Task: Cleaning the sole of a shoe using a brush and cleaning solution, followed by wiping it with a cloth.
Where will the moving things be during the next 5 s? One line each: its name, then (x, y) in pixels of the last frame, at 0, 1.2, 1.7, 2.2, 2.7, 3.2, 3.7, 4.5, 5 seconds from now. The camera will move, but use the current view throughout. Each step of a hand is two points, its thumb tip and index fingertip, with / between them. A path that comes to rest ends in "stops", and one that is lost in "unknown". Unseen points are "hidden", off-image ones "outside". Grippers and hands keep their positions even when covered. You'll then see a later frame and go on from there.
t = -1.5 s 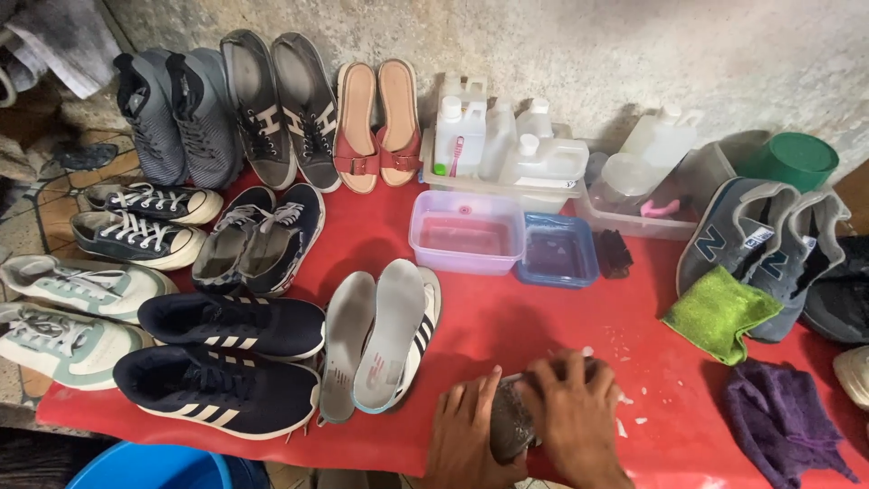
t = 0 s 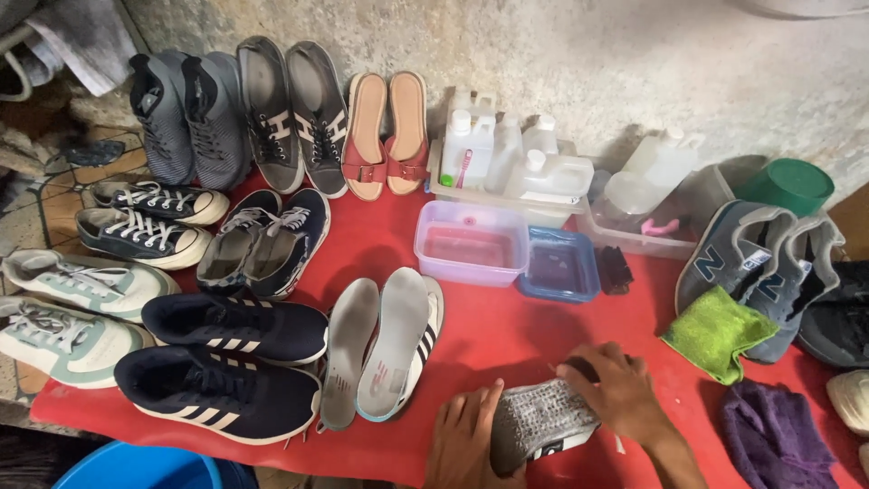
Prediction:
dark scrubbing brush: (592, 368) (543, 397) (540, 415) (553, 438) (555, 442) (554, 443) (589, 415) (550, 409) (549, 408)
left hand: (514, 463)/(497, 381) (528, 462)/(502, 381) (518, 465)/(500, 382) (538, 469)/(501, 383) (537, 474)/(502, 382) (541, 477)/(501, 380) (530, 468)/(501, 382) (528, 462)/(501, 381) (534, 465)/(500, 382)
right hand: (561, 371)/(564, 364) (512, 408)/(518, 393) (508, 440)/(514, 417) (518, 459)/(524, 435) (516, 467)/(522, 439) (511, 464)/(522, 437) (540, 419)/(563, 405) (507, 427)/(522, 402) (507, 420)/(522, 403)

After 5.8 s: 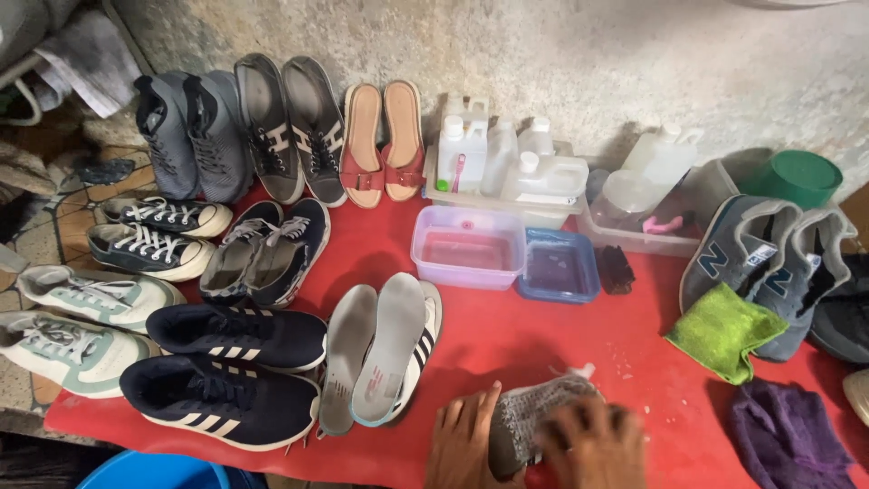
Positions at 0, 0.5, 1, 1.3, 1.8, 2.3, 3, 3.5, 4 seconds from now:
dark scrubbing brush: (584, 429) (583, 436) (623, 412) (623, 419) (627, 419) (637, 407) (629, 406) (603, 400) (601, 395)
right hand: (538, 434)/(551, 419) (540, 422)/(559, 417) (573, 412)/(601, 401) (571, 425)/(593, 402) (578, 421)/(599, 401) (585, 414)/(614, 397) (584, 413)/(604, 394) (559, 409)/(564, 394) (562, 411)/(566, 391)

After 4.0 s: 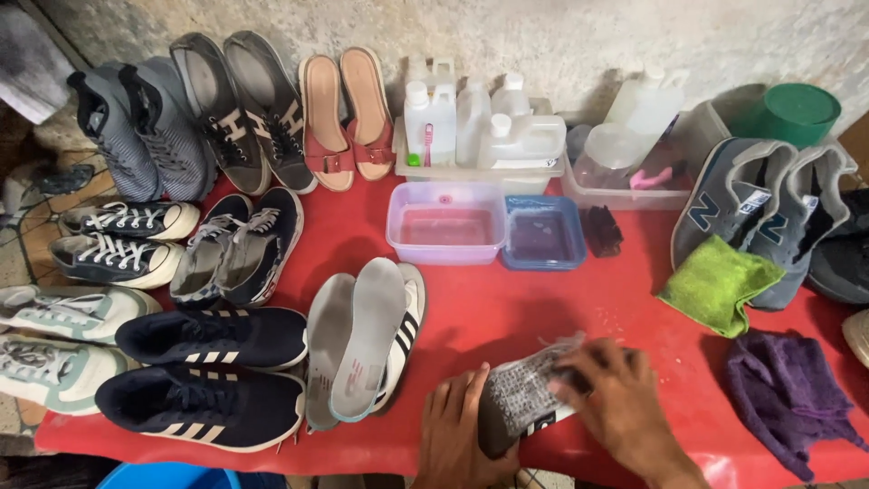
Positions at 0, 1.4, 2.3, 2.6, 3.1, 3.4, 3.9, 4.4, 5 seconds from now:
dark scrubbing brush: (592, 369) (585, 358) (577, 347) (577, 341) (559, 357) (545, 368) (535, 370) (531, 368) (525, 376)
right hand: (553, 390)/(557, 368) (539, 375)/(556, 355) (534, 357)/(544, 346) (527, 356)/(546, 344) (511, 376)/(526, 359) (500, 385)/(518, 367) (496, 387)/(510, 368) (491, 387)/(504, 366) (483, 405)/(491, 380)

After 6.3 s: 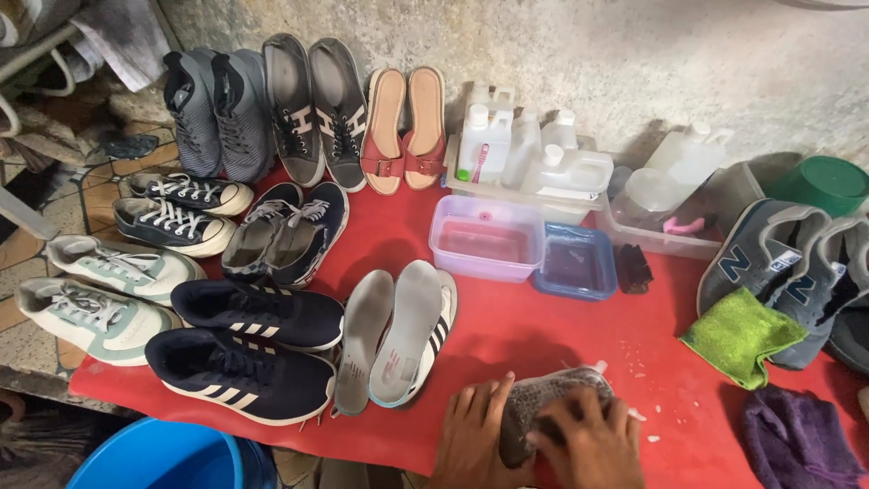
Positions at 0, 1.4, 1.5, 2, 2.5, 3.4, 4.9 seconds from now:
dark scrubbing brush: (570, 418) (601, 433) (636, 420) (633, 404) (598, 396) (554, 404) (541, 397)
right hand: (528, 437)/(544, 414) (552, 438)/(574, 414) (583, 419)/(610, 398) (581, 414)/(601, 392) (551, 407)/(566, 388) (507, 424)/(523, 401) (502, 418)/(514, 395)

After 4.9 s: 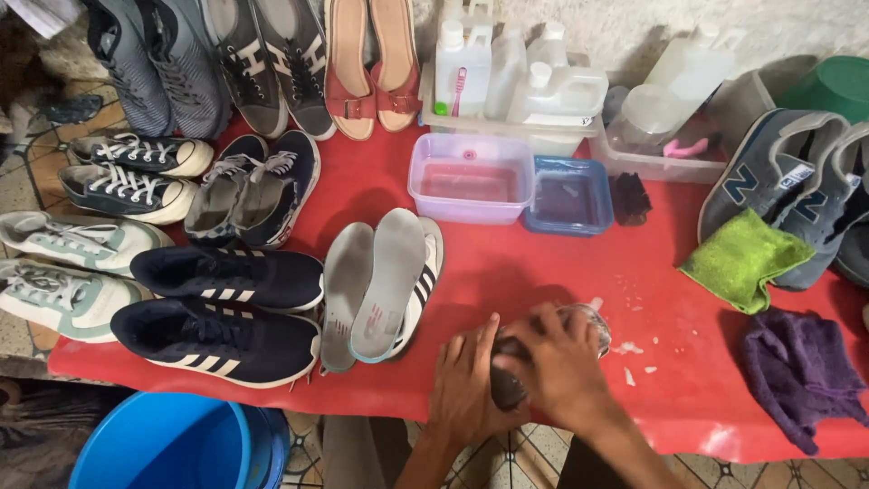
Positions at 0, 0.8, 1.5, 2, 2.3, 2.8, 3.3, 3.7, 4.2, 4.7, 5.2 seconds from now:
dark scrubbing brush: (535, 338) (567, 342) (579, 334) (588, 340) (592, 342) (596, 350) (613, 347) (630, 341) (629, 348) (628, 349) (615, 349)
right hand: (496, 362)/(507, 339) (525, 359)/(534, 345) (536, 349)/(545, 330) (546, 356)/(556, 340) (549, 360)/(557, 338) (554, 367)/(563, 342) (565, 360)/(584, 337) (587, 349)/(596, 329) (584, 358)/(590, 339) (578, 362)/(589, 339) (567, 362)/(576, 341)

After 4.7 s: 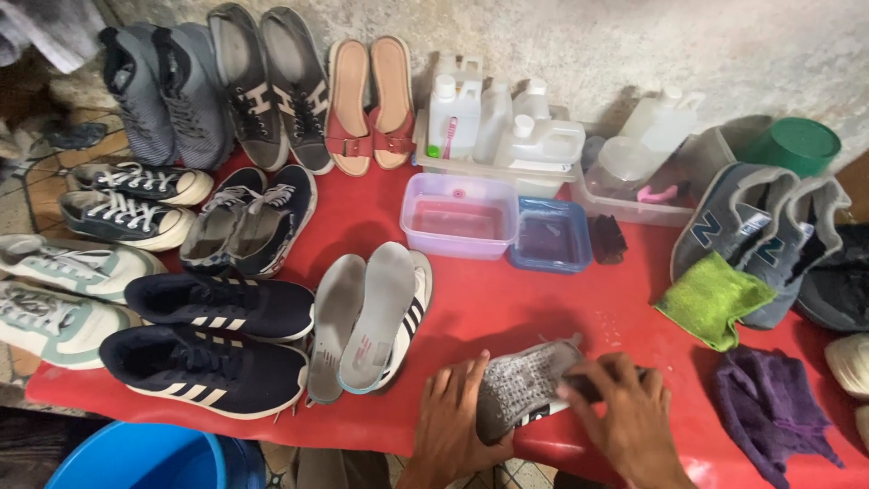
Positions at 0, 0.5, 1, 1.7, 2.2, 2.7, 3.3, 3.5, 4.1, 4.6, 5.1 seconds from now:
dark scrubbing brush: (606, 383) (593, 383) (603, 368) (590, 340) (576, 342) (554, 353) (560, 355) (557, 363) (580, 360) (562, 374) (552, 379)
right hand: (559, 396)/(569, 373) (548, 396)/(557, 375) (562, 379)/(569, 360) (554, 341)/(565, 331) (539, 347)/(548, 334) (511, 366)/(522, 352) (519, 365)/(533, 351) (514, 376)/(525, 361) (537, 366)/(550, 351) (521, 385)/(531, 372) (509, 390)/(526, 371)

